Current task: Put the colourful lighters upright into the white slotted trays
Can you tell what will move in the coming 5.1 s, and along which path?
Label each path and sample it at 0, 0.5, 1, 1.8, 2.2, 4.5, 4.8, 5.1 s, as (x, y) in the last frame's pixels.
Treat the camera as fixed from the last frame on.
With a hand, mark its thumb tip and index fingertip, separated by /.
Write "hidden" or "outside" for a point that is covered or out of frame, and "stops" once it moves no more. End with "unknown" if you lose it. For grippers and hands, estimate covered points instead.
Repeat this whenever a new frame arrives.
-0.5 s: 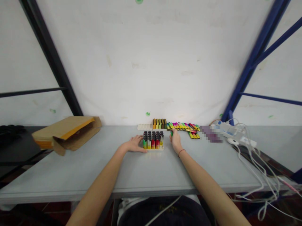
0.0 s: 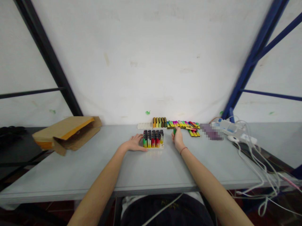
green and yellow lighter: (175, 132) (171, 133) (164, 138) stops
red and yellow lighter: (193, 124) (193, 124) (193, 124) (193, 125) (193, 129) hidden hidden (168, 139)
right hand: (177, 126)/(174, 134) (171, 126)/(170, 132) (163, 136)/(163, 133) (194, 131)/(196, 125) (192, 130)/(192, 130) unknown

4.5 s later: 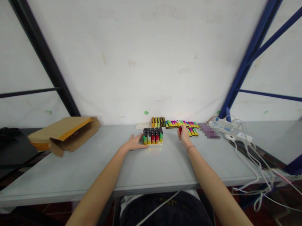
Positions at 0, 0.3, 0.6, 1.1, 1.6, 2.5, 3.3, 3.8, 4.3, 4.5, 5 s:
white slotted tray full of lighters: (153, 138) (153, 138) (153, 138) (147, 138) (142, 138) (132, 125) (143, 123) stops
white slotted tray: (143, 126) (143, 126) (143, 126) (143, 126) (143, 126) (151, 140) (151, 140) (152, 138) (152, 139) (154, 137) (155, 137)
red and yellow lighter: hidden hidden (166, 138) (163, 138) (150, 139) (150, 139) hidden hidden hidden hidden hidden

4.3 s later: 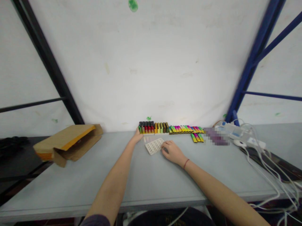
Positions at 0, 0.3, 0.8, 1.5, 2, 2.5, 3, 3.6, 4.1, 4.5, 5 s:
green and yellow lighter: hidden hidden hidden (212, 143) (212, 143) (212, 143) (212, 143) (212, 143) (212, 143) (210, 142) (193, 140)
bunch of rainbow lighters: (195, 129) (195, 129) (195, 129) (197, 139) (176, 140) stops
small bunch of green and pink lighters: (197, 137) (197, 137) hidden hidden hidden hidden (188, 150) (187, 144) (185, 143) stops
left hand: (143, 135)/(140, 123) (149, 135)/(147, 128) (156, 153)/(155, 140) (156, 154)/(155, 140) unknown
right hand: (163, 150)/(161, 149) (165, 148)/(163, 149) (190, 133)/(194, 129) (193, 146)/(195, 139) (171, 148)/(172, 142) (172, 150)/(171, 144) (186, 154)/(184, 147) (190, 136)/(190, 134) (183, 145)/(185, 139) (201, 146)/(207, 145) (195, 142)/(194, 141)

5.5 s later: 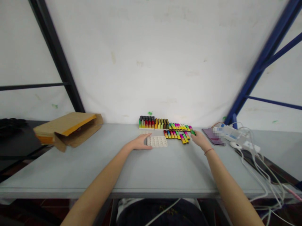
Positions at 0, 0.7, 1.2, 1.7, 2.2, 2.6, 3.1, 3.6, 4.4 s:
green and yellow lighter: (193, 133) (174, 129) (177, 135) (180, 136) (178, 137) (173, 135) (149, 137) stops
red and yellow lighter: (166, 134) (166, 134) (166, 134) (166, 134) (166, 134) (166, 134) (166, 134) (166, 133) (170, 129)
right hand: (189, 134)/(188, 134) (171, 131)/(172, 130) (179, 127)/(175, 136) (180, 128)/(174, 137) (179, 129)/(176, 137) (173, 129)/(172, 136) (150, 135)/(149, 134) (165, 134)/(166, 135) (167, 130)/(168, 131)

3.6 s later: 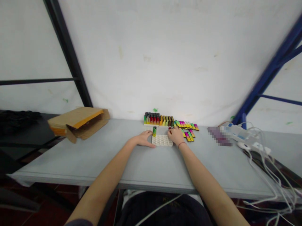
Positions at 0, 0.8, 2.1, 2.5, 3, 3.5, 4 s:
red and yellow lighter: (170, 130) (175, 126) hidden hidden hidden (160, 131) (155, 134)

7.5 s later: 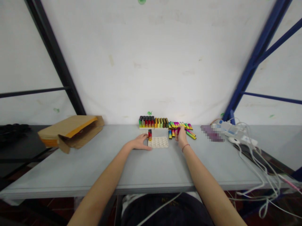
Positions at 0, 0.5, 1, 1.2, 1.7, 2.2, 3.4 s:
magenta and yellow lighter: hidden hidden hidden (161, 131) (151, 138) stops

